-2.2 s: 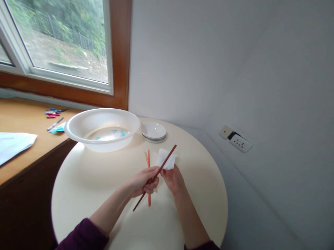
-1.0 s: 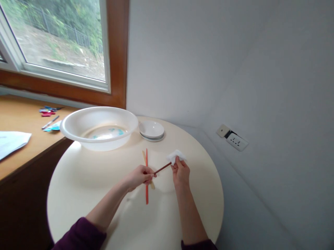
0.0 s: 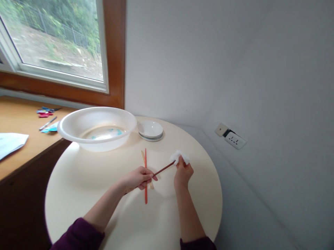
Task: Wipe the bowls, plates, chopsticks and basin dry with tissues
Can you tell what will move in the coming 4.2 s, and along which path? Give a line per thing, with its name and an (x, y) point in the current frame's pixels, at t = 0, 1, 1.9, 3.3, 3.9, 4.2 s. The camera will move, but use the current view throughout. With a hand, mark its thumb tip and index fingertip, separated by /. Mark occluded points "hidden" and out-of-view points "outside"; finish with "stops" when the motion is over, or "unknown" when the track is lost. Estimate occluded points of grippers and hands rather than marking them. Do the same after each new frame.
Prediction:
dark brown chopstick: (153, 176) (151, 169) (153, 173) (150, 165) (160, 164) (191, 142)
white tissue: (179, 157) (165, 157) (180, 158) (148, 177) (150, 184) (149, 180)
left hand: (158, 175)/(157, 182) (156, 171)/(153, 175) (157, 173)/(155, 180) (150, 166)/(149, 173) (150, 166)/(149, 177) (149, 164)/(147, 174)
right hand: (181, 156)/(181, 157) (163, 158)/(164, 157) (180, 156)/(179, 157) (178, 157)/(172, 149) (186, 156)/(185, 157) (195, 157)/(193, 153)

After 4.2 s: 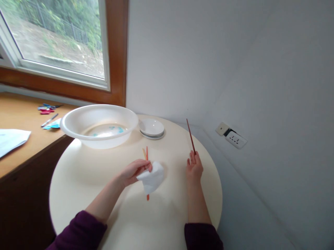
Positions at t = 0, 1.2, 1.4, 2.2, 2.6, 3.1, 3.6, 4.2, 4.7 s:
dark brown chopstick: (192, 141) (182, 148) stops
red chopstick: (148, 173) (148, 173) (148, 173) (148, 173) (147, 173) (148, 153) (154, 150) (159, 147) (163, 148)
white tissue: (151, 177) (151, 175) (151, 172) (157, 161) (170, 158) (169, 156) (165, 156) (164, 157) (160, 153)
left hand: (151, 162)/(149, 171) (150, 159)/(146, 168) (149, 158)/(143, 166) (148, 155)/(144, 160) (150, 171)/(144, 175) (150, 155)/(149, 161) (152, 157)/(153, 157) (157, 161)/(158, 159) (157, 161)/(155, 168)
right hand: (196, 155)/(194, 151) (181, 159)/(179, 154) (181, 158)/(180, 154) (163, 156)/(162, 158) (175, 152)/(173, 150) (173, 152)/(172, 150) (172, 151)/(169, 149) (171, 151)/(167, 149) (168, 154)/(164, 152)

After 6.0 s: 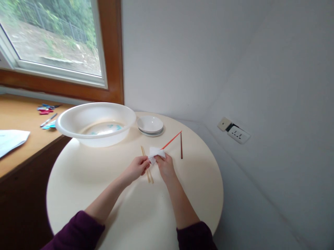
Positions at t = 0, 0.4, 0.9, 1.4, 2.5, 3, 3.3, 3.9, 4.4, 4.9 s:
red chopstick: (162, 149) (164, 157) (163, 155) (163, 153) (151, 144) (156, 156) (155, 160) (156, 161) stops
white tissue: (156, 153) (180, 150) (185, 149) (184, 149) (160, 151) (161, 151) (171, 150) (179, 150) (180, 150) (180, 153)
left hand: (154, 160)/(149, 166) (152, 164)/(148, 169) (150, 163)/(145, 167) (148, 157)/(145, 160) (150, 153)/(146, 163) (154, 160)/(150, 171) (152, 163)/(149, 172) (150, 165)/(149, 170) (154, 170)/(150, 177) (152, 167)/(146, 174)
right hand: (154, 155)/(156, 154) (178, 148)/(179, 148) (184, 148)/(185, 147) (183, 148)/(184, 147) (162, 150)/(160, 149) (158, 153)/(159, 152) (169, 148)/(170, 147) (177, 148)/(179, 147) (179, 148)/(181, 149) (181, 150)/(184, 151)

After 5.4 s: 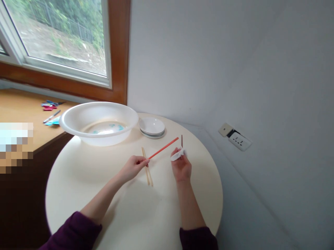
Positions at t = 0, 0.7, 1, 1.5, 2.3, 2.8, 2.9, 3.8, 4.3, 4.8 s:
red chopstick: (157, 153) (160, 161) (164, 159) (137, 148) (185, 144) (180, 150) (180, 150) (181, 149) stops
white tissue: (177, 155) (180, 160) (185, 163) (161, 167) (191, 159) (183, 159) (182, 159) (183, 158) stops
left hand: (151, 160)/(148, 170) (150, 165)/(153, 166) (149, 157)/(150, 159) (131, 145)/(133, 143) (145, 153)/(148, 152) (146, 155)/(149, 154) (146, 155)/(149, 155) (146, 154)/(149, 155) (145, 154)/(148, 154) (137, 148)/(139, 152)
right hand: (183, 152)/(185, 151) (181, 152)/(183, 154) (188, 154)/(188, 158) (156, 165)/(156, 167) (188, 156)/(187, 159) (181, 159)/(182, 155) (181, 159)/(181, 154) (181, 158)/(183, 154) (183, 158)/(185, 158) (182, 156)/(186, 155)

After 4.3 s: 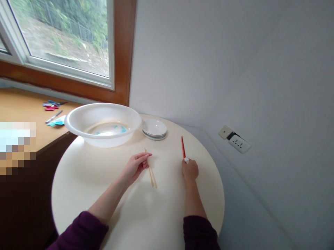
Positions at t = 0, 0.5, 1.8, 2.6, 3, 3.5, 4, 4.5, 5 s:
white tissue: (186, 160) (187, 159) (159, 168) (160, 169) (167, 163) (166, 163) (166, 163) (162, 165) (159, 165)
light bamboo chopstick: (151, 169) (151, 169) (154, 168) (158, 169) (161, 156) (160, 150) (159, 147) (156, 145) (156, 144)
left hand: (150, 155)/(152, 156) (142, 149)/(142, 153) (152, 163)/(151, 166) (152, 164)/(151, 167) (158, 163)/(156, 171) (162, 168)/(158, 174) (161, 165)/(158, 169) (160, 162)/(158, 167) (160, 162)/(159, 167)
right hand: (185, 160)/(186, 159) (183, 157)/(187, 157) (156, 172)/(157, 175) (158, 174)/(162, 175) (161, 161)/(162, 163) (162, 155)/(162, 159) (170, 150)/(165, 151) (164, 156)/(158, 150) (160, 155)/(155, 151)

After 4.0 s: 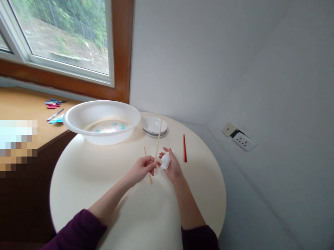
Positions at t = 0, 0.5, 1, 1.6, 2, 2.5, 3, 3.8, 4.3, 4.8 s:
white tissue: (165, 161) (161, 163) (158, 163) (156, 162) (158, 166) (157, 162) (160, 159) (157, 154) (156, 158) (170, 150)
light bamboo chopstick: (158, 144) (154, 143) (154, 142) (152, 139) (152, 139) (149, 137) (148, 139) (163, 146) (161, 145) (170, 152)
left hand: (159, 163)/(157, 167) (158, 160)/(156, 165) (158, 160)/(157, 165) (154, 159)/(154, 162) (156, 159)/(156, 162) (153, 157)/(151, 161) (151, 156)/(149, 160) (154, 165)/(152, 170) (154, 167)/(149, 169) (154, 162)/(154, 169)
right hand: (169, 147)/(165, 148) (163, 154)/(157, 148) (159, 153)/(154, 149) (158, 161)/(155, 155) (158, 158)/(158, 153) (157, 160)/(157, 152) (163, 154)/(160, 152) (157, 159)/(161, 153) (154, 162)/(153, 157) (169, 153)/(170, 150)

